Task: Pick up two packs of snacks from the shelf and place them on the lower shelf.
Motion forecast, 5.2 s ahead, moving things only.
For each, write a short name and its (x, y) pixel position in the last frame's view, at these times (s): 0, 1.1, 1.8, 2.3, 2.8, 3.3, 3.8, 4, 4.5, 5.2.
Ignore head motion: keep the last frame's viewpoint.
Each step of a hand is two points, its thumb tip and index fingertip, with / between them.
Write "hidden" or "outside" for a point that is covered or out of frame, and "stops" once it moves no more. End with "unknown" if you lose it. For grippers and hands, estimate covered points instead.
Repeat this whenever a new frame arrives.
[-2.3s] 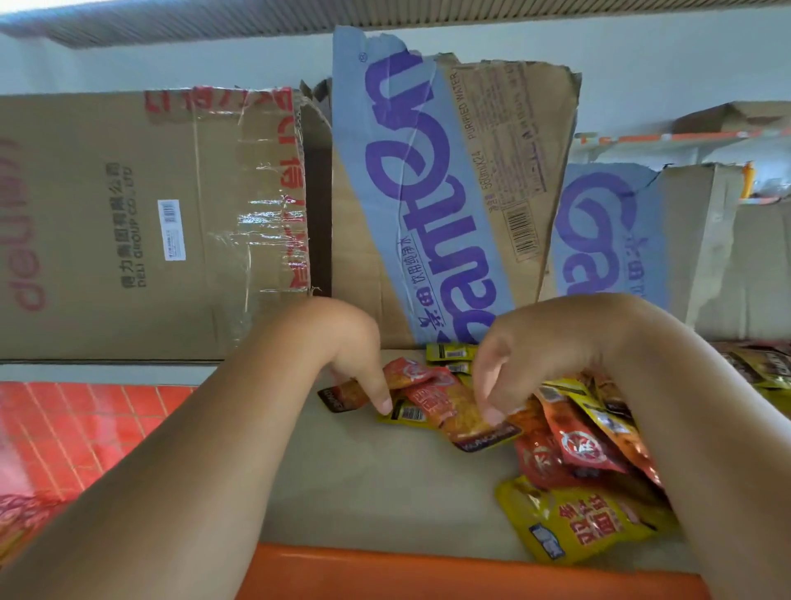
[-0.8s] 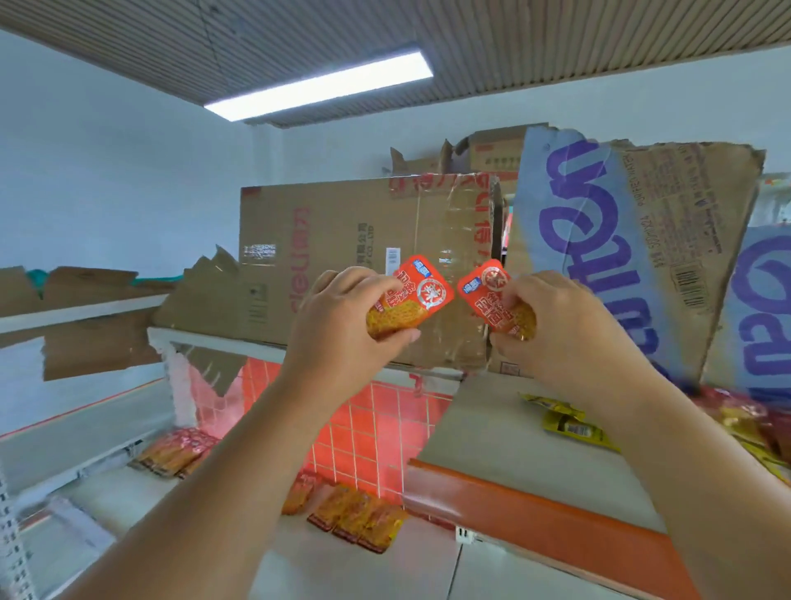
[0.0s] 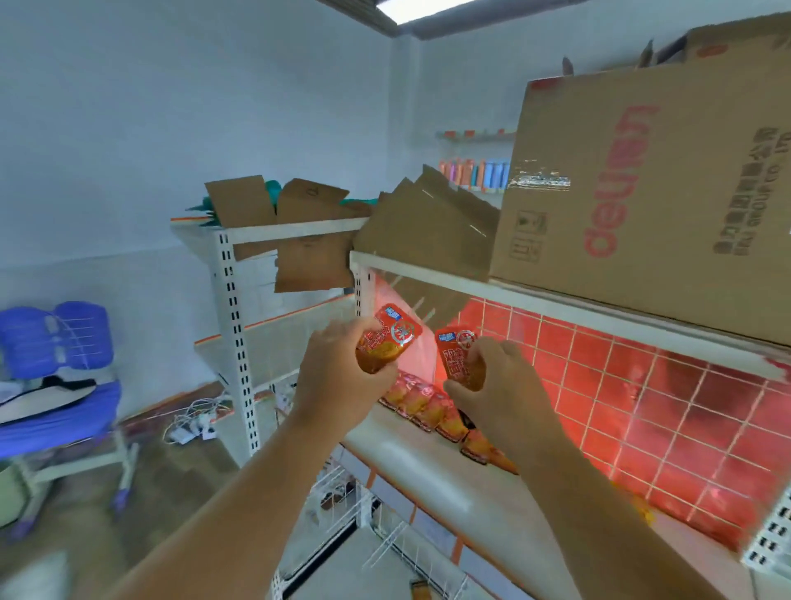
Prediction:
red snack pack: (388, 339) (400, 379) (400, 390) (396, 389) (394, 388) (391, 380) (384, 376) (384, 376) hidden hidden
red snack pack: (460, 359) (424, 399) (413, 398) (409, 401) (409, 403) (404, 401) hidden hidden hidden hidden
left hand: (395, 364)/(378, 326) (411, 384)/(394, 382) (406, 396)/(400, 380) (403, 396)/(396, 387) (401, 396)/(397, 385) (401, 386)/(403, 377) (441, 352)/(451, 348) (484, 338)/(501, 327) outside outside
right hand: (447, 381)/(467, 362) (414, 405)/(427, 398) (402, 396)/(425, 396) (400, 399)/(420, 398) (401, 400)/(420, 402) (411, 389)/(420, 389) (455, 357)/(466, 350) (501, 343)/(521, 326) outside unknown

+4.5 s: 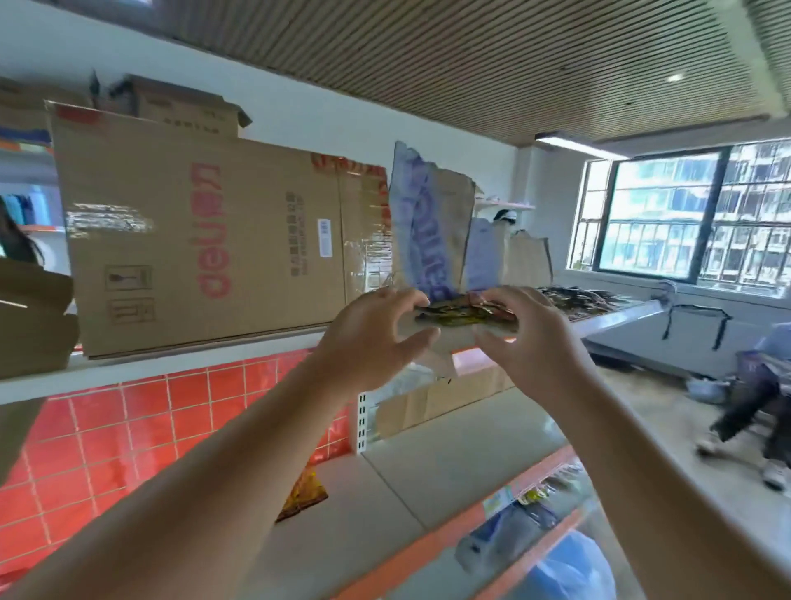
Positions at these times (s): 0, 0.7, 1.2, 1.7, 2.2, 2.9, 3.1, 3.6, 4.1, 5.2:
yellow snack pack: hidden hidden (460, 312) (445, 302) (422, 316) (422, 336) (431, 330) (435, 328) (412, 306) (315, 493)
yellow snack pack: hidden hidden hidden (460, 322) (464, 323) (468, 320) (460, 326) (454, 316) (430, 289) (336, 456)
left hand: (436, 327)/(430, 301) (475, 307)/(474, 295) (447, 319)/(455, 313) (440, 297)/(441, 295) (408, 294)/(419, 286) (417, 328)/(418, 335) (446, 335)/(424, 332) (447, 336)/(429, 324) (428, 318)/(409, 305) (325, 499)/(306, 493)
right hand: (474, 330)/(483, 292) (531, 320)/(529, 295) (479, 303)/(471, 291) (460, 295)/(453, 300) (463, 318)/(461, 316) (467, 307)/(464, 319) (458, 316)/(453, 312) (466, 321)/(460, 312) (444, 304)/(446, 292) (340, 472)/(346, 466)

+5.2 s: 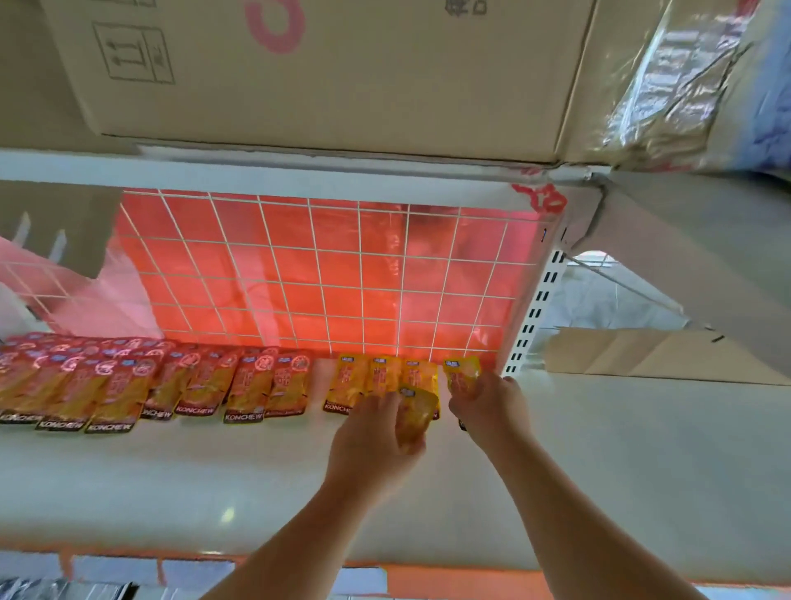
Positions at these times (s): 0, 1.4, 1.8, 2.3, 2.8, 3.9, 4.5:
yellow snack pack: (415, 414) (478, 369) (471, 375) (462, 383) (452, 391) stops
yellow snack pack: (462, 377) hidden hidden (486, 387) stops
left hand: (423, 432)/(405, 407) (494, 373)/(463, 352) (499, 381)/(472, 360) (482, 391)/(469, 369) (446, 426)/(439, 391) (429, 416)/(420, 388) outside
right hand: (459, 403)/(470, 398) (505, 415)/(521, 422) (503, 414)/(522, 425) (494, 426)/(490, 382) (485, 428)/(482, 399) (478, 421)/(486, 385) outside

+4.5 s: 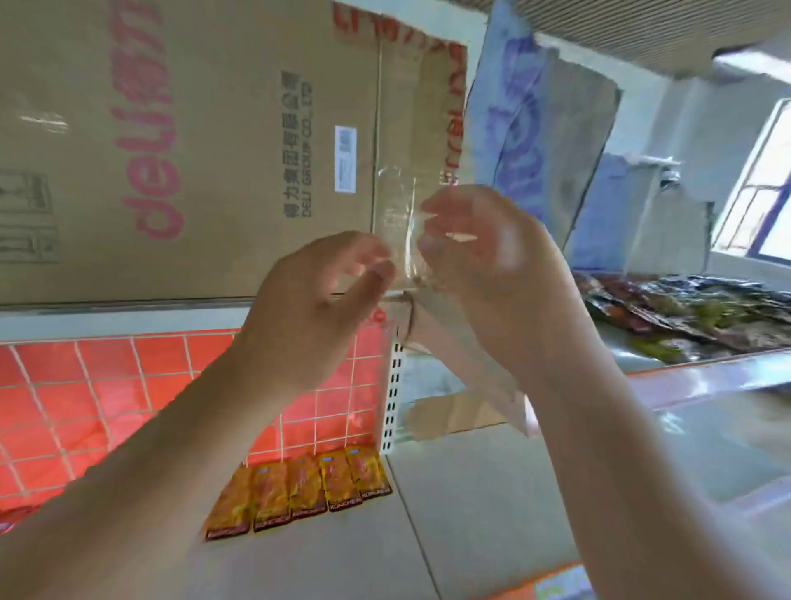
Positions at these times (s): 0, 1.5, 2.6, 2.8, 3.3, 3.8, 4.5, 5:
red snack pack: hidden (618, 305) (567, 302) (564, 303) (584, 274) (449, 274) hidden outside
red snack pack: hidden (658, 308) (603, 288) (616, 294) (624, 267) (530, 257) outside outside
left hand: (383, 258)/(395, 255) (600, 304)/(620, 300) (584, 319)/(545, 311) (578, 321)/(547, 305) (592, 303)/(571, 278) (467, 316)/(439, 270) unknown
right hand: (427, 237)/(416, 210) (659, 329)/(656, 319) (602, 310)/(602, 294) (621, 317)/(619, 298) (629, 295)/(639, 280) (525, 307)/(550, 291) outside outside

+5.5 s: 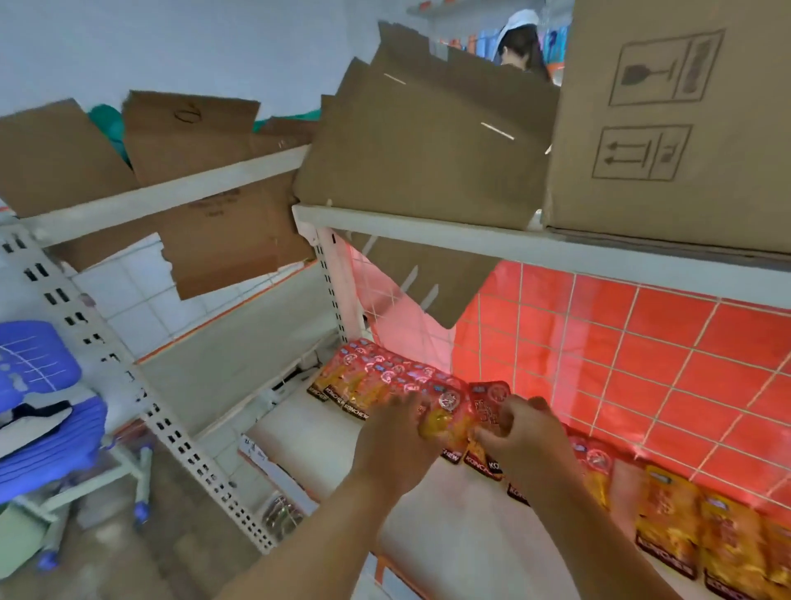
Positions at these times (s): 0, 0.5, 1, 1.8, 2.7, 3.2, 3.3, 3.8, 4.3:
red snack pack: (440, 411) (463, 420) (463, 421) (462, 425) (460, 425) (460, 425) (458, 424) (460, 466) hidden
red snack pack: (489, 414) (497, 437) (493, 440) (490, 443) (487, 445) (486, 445) (485, 444) (502, 465) hidden
left hand: (453, 429)/(430, 419) (471, 438)/(451, 393) (475, 440)/(459, 404) (464, 438)/(458, 401) (464, 432)/(461, 402) (465, 424)/(464, 395) (467, 421)/(465, 391) (514, 412)/(521, 388) outside
right hand: (472, 428)/(499, 437) (478, 446)/(508, 432) (472, 444)/(507, 447) (484, 447)/(508, 434) (484, 453)/(505, 415) (481, 446)/(504, 418) (481, 443)/(506, 413) (524, 410)/(548, 380) outside

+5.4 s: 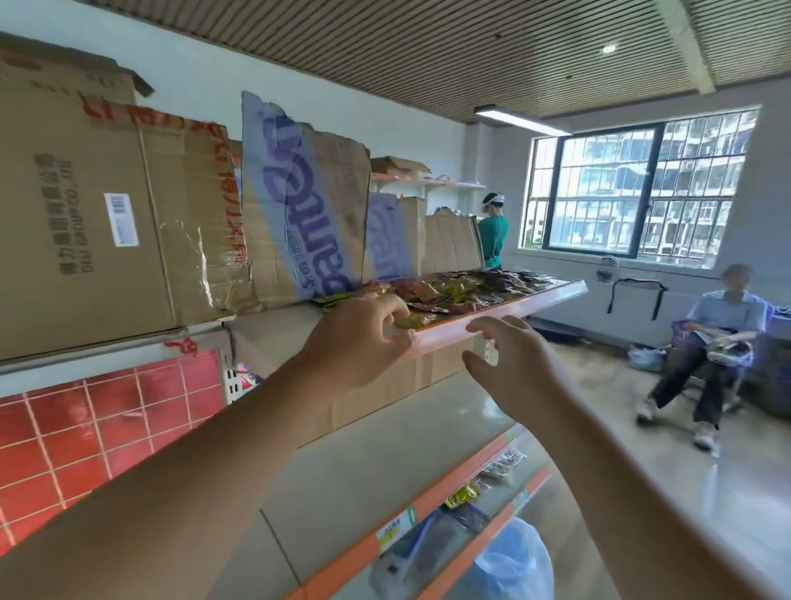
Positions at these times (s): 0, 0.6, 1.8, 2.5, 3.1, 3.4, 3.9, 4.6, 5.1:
yellow snack pack: hidden hidden (371, 303) (341, 319) (352, 318) (353, 310) (368, 301) (283, 280) (28, 466)
yellow snack pack: hidden hidden hidden (390, 283) (373, 295) (375, 295) (377, 295) (325, 263) (144, 403)
left hand: (414, 327)/(408, 312) (367, 286)/(361, 284) (361, 311)/(360, 306) (316, 304)/(305, 310) (368, 324)/(354, 310) (367, 311)/(355, 303) (365, 310)/(354, 302) (292, 298)/(273, 284) (61, 481)/(20, 473)
right hand: (463, 355)/(465, 326) (406, 289)/(401, 279) (389, 311)/(364, 294) (381, 271)/(371, 249) (378, 307)/(372, 293) (384, 304)/(372, 290) (386, 304)/(375, 290) (321, 285)/(328, 271) (139, 439)/(164, 412)

